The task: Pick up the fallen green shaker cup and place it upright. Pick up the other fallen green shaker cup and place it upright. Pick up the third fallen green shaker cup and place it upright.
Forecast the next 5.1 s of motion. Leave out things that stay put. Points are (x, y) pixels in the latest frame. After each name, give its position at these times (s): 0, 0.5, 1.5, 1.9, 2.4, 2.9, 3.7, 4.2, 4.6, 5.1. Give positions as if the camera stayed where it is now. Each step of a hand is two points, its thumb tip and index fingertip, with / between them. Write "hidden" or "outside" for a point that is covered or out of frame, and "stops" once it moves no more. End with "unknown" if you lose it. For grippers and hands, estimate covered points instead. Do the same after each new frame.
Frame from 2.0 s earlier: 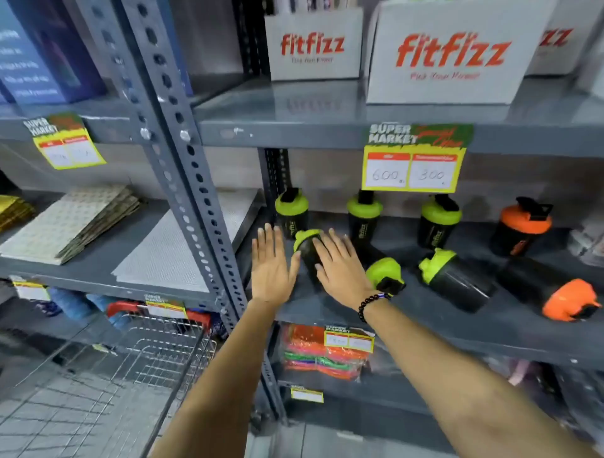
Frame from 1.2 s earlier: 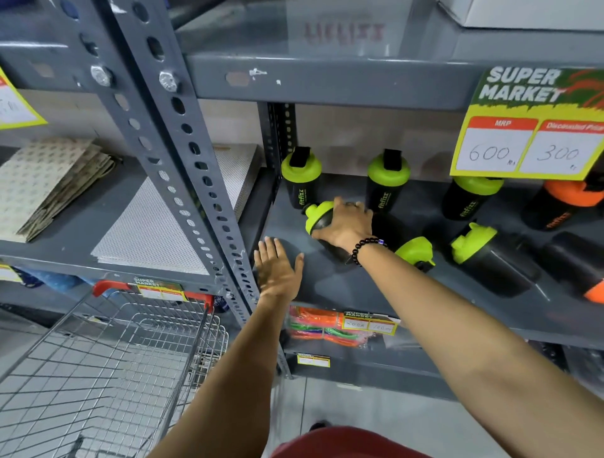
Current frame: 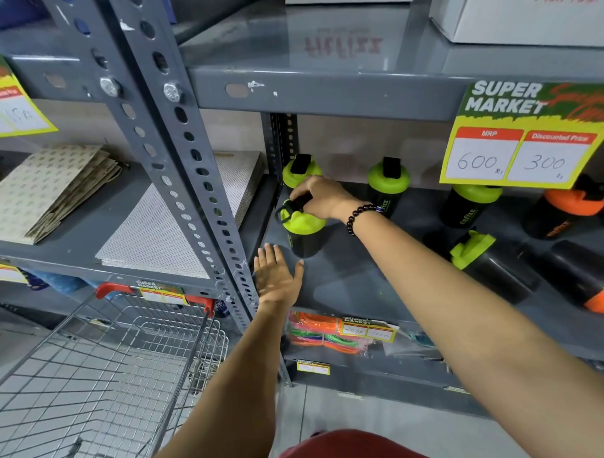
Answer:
black shaker cup with green lid: (304, 229) (301, 230) (291, 228) stops
black shaker cup with green lid: (404, 253) (404, 253) (404, 253) (404, 253) (410, 240) (406, 237) (394, 241) (392, 237) stops
black shaker cup with green lid: (493, 265) (493, 265) (493, 265) (493, 265) (493, 265) (493, 265) (493, 265) (493, 265) (493, 263) (515, 244)
left hand: (299, 260)/(272, 244) (299, 260)/(272, 243) (310, 270)/(278, 254) (354, 281)/(320, 261) (363, 270)/(336, 249) (363, 269)/(337, 248) (365, 269)/(338, 248) (402, 292)/(381, 279) (449, 289)/(429, 264) (456, 274)/(427, 255)
right hand: (308, 207)/(288, 200) (286, 205)/(309, 193) (350, 229)/(367, 197) (404, 289)/(418, 236) (405, 247)/(415, 209) (397, 221)/(392, 217) (384, 210)/(402, 218) (452, 210)/(472, 214) (472, 274)/(499, 233) (493, 254)/(522, 229)

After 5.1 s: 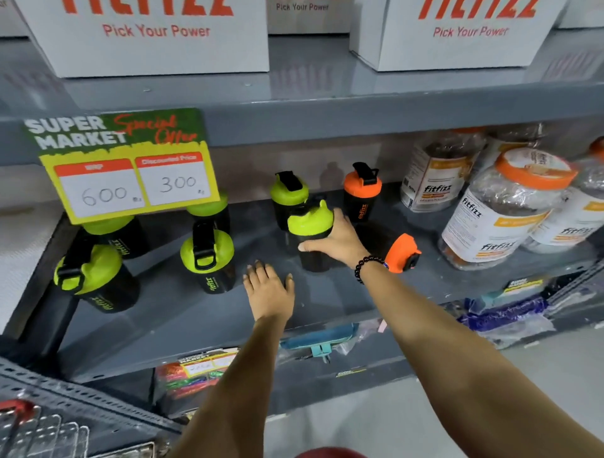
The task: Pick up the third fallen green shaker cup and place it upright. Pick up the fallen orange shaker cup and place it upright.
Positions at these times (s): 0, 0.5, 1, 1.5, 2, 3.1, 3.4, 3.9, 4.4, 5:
black shaker cup with orange lid: (389, 247) (389, 247) (389, 247) (389, 247) (389, 247) (389, 247) (386, 242) (390, 230) stops
left hand: (288, 275)/(264, 264) (287, 275)/(263, 264) (287, 275)/(264, 263) (288, 275)/(266, 260) (288, 276)/(266, 261) (375, 276)/(349, 254) (375, 276)/(351, 255) (374, 276)/(351, 255) (375, 276)/(352, 255) (339, 193)/(311, 180)
right hand: (301, 250)/(324, 220) (323, 236)/(348, 203) (314, 226)/(299, 214) (294, 218)/(313, 213) (294, 212)/(316, 209) (409, 278)/(416, 253) (414, 261)/(418, 243) (394, 208)/(400, 206) (385, 207)/(408, 215) (383, 205)/(399, 203)

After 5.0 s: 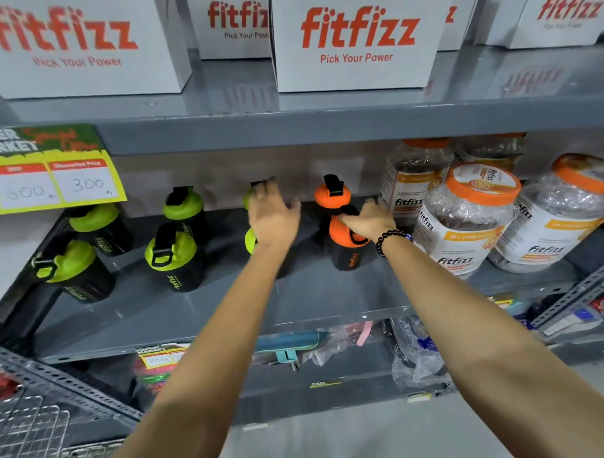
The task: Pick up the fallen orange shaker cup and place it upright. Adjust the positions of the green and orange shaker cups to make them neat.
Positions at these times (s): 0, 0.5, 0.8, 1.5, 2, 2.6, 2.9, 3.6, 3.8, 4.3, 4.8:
black shaker cup with green lid: (76, 271) (76, 271) (76, 271) (76, 271) (76, 271) (76, 271) (80, 274) (66, 280) (64, 282) (64, 284) (67, 295)
black shaker cup with green lid: (176, 259) (176, 259) (176, 259) (176, 259) (176, 259) (176, 259) (174, 261) (154, 269) (149, 272) (152, 273) (146, 274)
left hand: (293, 203)/(269, 189) (286, 234)/(265, 229) (286, 235)/(263, 230) (288, 235)/(257, 232) (211, 189)/(189, 191) (79, 235)/(50, 225) (89, 249)/(70, 244) (76, 253)/(58, 243) (77, 254)/(61, 245) (76, 256)/(61, 245) (72, 245)/(36, 236)
right hand: (339, 215)/(360, 215) (339, 219)/(351, 231) (340, 221)/(353, 233) (338, 222)/(350, 229) (287, 201)/(309, 188) (154, 233)/(192, 215) (144, 242)/(179, 231) (139, 247)/(149, 258) (138, 250)/(146, 260) (141, 251)/(159, 254) (144, 247)/(186, 234)

